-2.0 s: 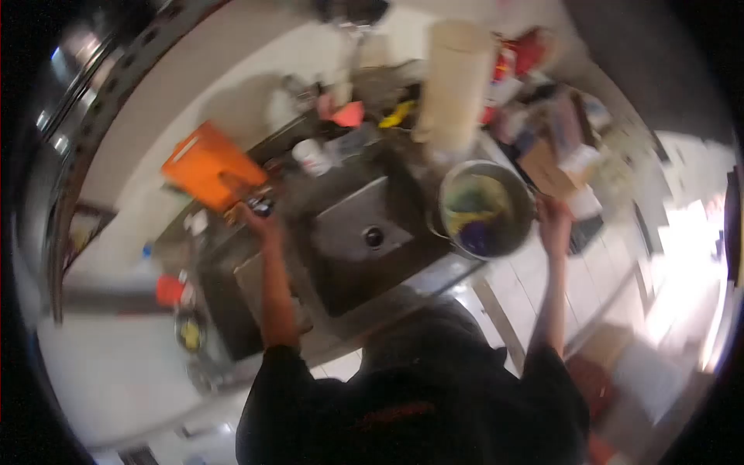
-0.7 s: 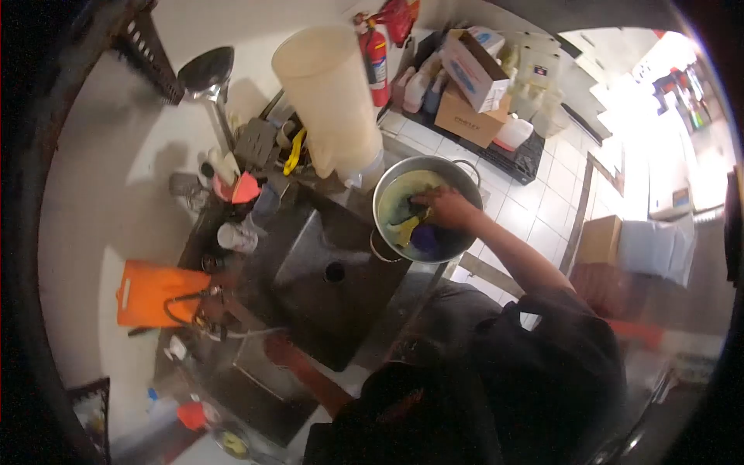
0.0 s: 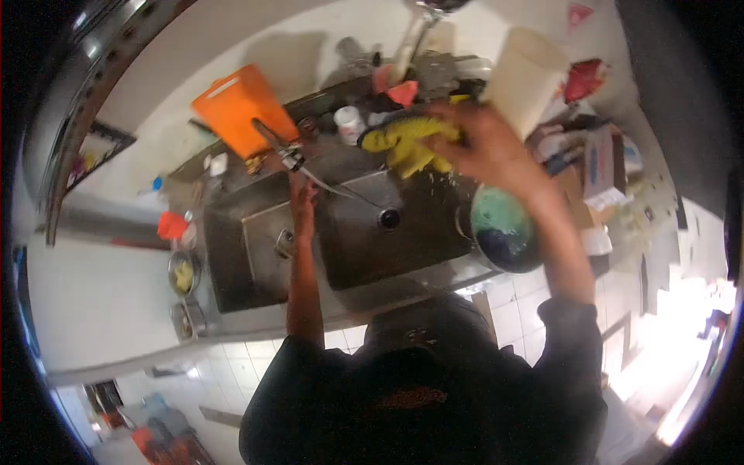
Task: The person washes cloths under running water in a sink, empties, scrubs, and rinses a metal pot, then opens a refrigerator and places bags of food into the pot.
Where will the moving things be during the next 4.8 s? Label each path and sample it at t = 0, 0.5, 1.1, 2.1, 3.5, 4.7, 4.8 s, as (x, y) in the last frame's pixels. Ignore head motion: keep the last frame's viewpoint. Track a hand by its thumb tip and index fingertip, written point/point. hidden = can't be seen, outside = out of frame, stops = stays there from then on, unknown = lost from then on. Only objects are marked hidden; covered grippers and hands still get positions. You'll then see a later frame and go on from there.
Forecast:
yellow and dark gray cloth: (409, 141) (318, 208) (310, 185) (322, 197) (307, 189) (323, 191) (318, 182)
left hand: (307, 186)/(300, 178) (323, 207)/(317, 193) (321, 186)/(322, 176) (326, 197)/(335, 192) (321, 198)/(315, 177) (328, 190)/(326, 176) (327, 186)/(329, 179)
right hand: (431, 149)/(427, 119) (314, 201)/(324, 194) (323, 182)/(324, 177) (330, 210)/(324, 191) (318, 185)/(325, 179) (331, 192)/(338, 181) (326, 196)/(330, 179)

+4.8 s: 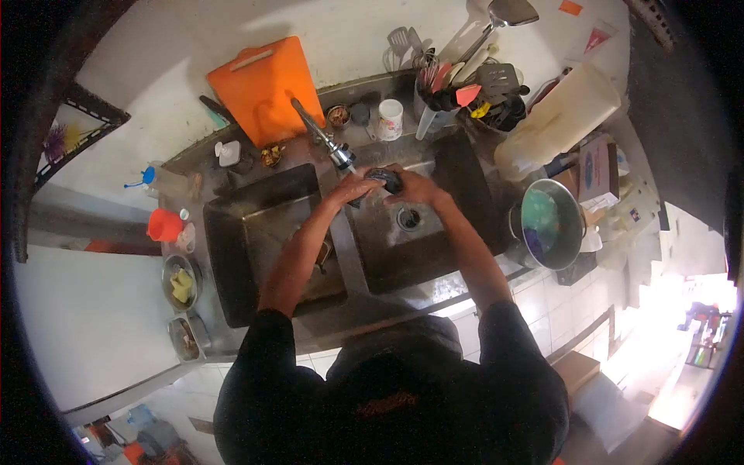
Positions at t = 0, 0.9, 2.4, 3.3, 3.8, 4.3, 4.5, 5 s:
yellow and dark gray cloth: (384, 180) (367, 192) (367, 192) (364, 186) (371, 179) stops
left hand: (383, 185)/(379, 176) (363, 198)/(361, 192) (359, 207)/(354, 196) (367, 190)/(361, 185) (370, 189)/(371, 178) (369, 192)/(362, 183) (368, 193)/(363, 171) (376, 189)/(366, 171)
right hand: (385, 195)/(385, 177) (370, 196)/(371, 183) (368, 212)/(369, 197) (366, 188)/(365, 177) (375, 196)/(366, 168) (374, 190)/(370, 173) (373, 195)/(367, 173) (365, 186)/(368, 182)

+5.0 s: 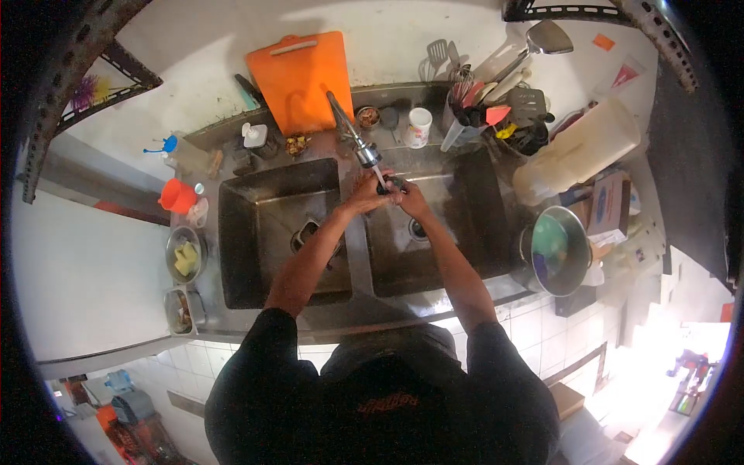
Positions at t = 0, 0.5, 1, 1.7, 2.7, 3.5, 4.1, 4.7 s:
yellow and dark gray cloth: (392, 186) (373, 209) (385, 182) (393, 186) (395, 208) (377, 208) (381, 190) (380, 192)
left hand: (397, 192)/(390, 173) (390, 200)/(391, 201) (383, 191)/(382, 185) (382, 192)/(384, 177) (391, 193)/(396, 180) (396, 193)/(394, 197) (369, 184)/(372, 172) (377, 187)/(382, 177)
right hand: (386, 188)/(389, 184) (391, 192)/(385, 174) (395, 193)/(395, 181) (390, 198)/(392, 186) (385, 200)/(384, 207) (397, 199)/(391, 180) (377, 198)/(383, 197) (378, 193)/(380, 196)

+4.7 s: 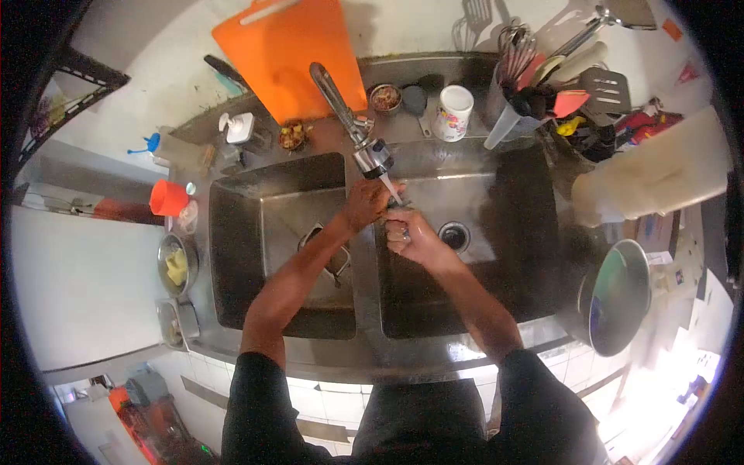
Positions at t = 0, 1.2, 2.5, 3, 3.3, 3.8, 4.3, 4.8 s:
yellow and dark gray cloth: (394, 209) (402, 234) (421, 213) (416, 217) (426, 208) (418, 215) (409, 219) (407, 216)
left hand: (392, 200)/(399, 186) (403, 239)/(399, 225) (410, 218)/(409, 204) (409, 236)/(412, 219) (429, 235)/(431, 211) (411, 236)/(406, 217) (417, 245)/(425, 238) (398, 222)/(399, 202)
right hand: (391, 212)/(393, 216) (404, 203)/(393, 214) (427, 193)/(420, 204) (421, 184)/(418, 197) (433, 184)/(426, 193) (426, 183)/(423, 201) (409, 180)/(417, 206) (416, 194)/(402, 210)

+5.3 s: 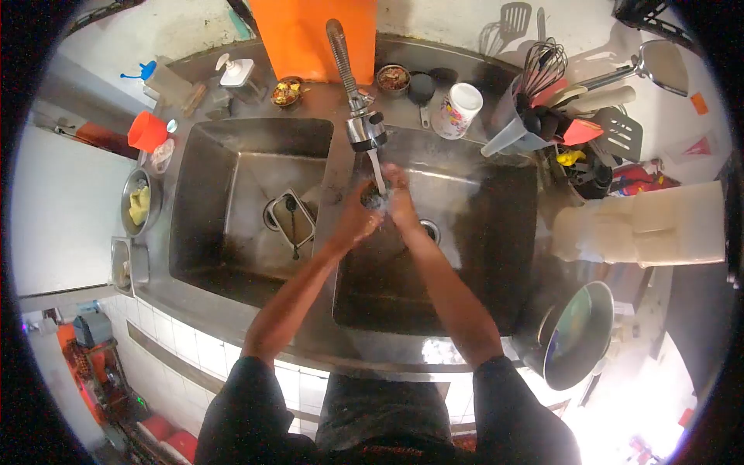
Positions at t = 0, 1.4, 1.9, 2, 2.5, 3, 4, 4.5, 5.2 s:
yellow and dark gray cloth: (373, 199) (401, 220) (433, 245) (429, 266) (388, 314) (292, 457) (205, 358) hidden hidden
left hand: (386, 214)/(381, 182) (390, 208)/(401, 198) (382, 248)/(374, 227) (381, 264)/(371, 236) (370, 320)/(374, 297) (278, 449)/(262, 446) (191, 354)/(190, 349) (205, 293)/(205, 286) (225, 355)/(223, 349)
right hand: (393, 173)/(385, 170) (391, 221)/(387, 226) (428, 248)/(429, 246) (429, 267)/(433, 255) (393, 320)/(402, 302) (302, 458)/(308, 456) (226, 361)/(224, 357) (256, 302)/(260, 291) (393, 417)/(397, 415)

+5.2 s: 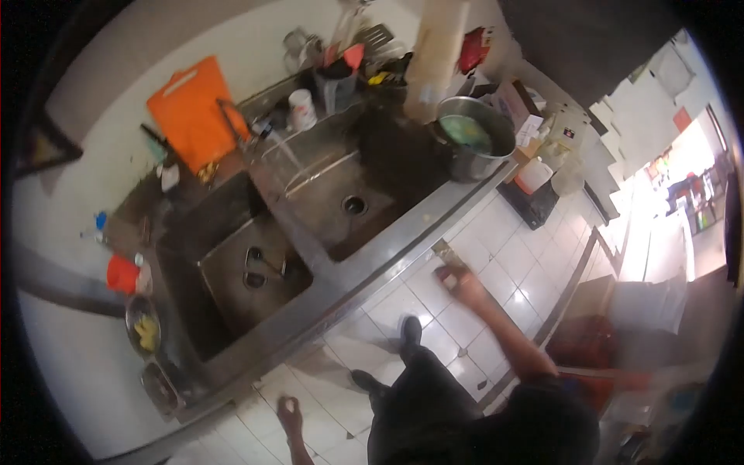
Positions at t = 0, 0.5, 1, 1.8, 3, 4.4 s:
frayed gray-green cloth: hidden (470, 139) (493, 59) (354, 122) (288, 184) (287, 192)
left hand: (296, 400)/(292, 397) (346, 297)/(343, 295) (334, 245)/(334, 235) (301, 135)/(299, 142) (279, 167)/(267, 160) (272, 157)/(267, 162)
right hand: (438, 279)/(437, 274) (470, 153)/(470, 151) (499, 40)/(488, 33) (369, 89)/(369, 88) (301, 193)/(300, 176) (303, 202)/(301, 196)

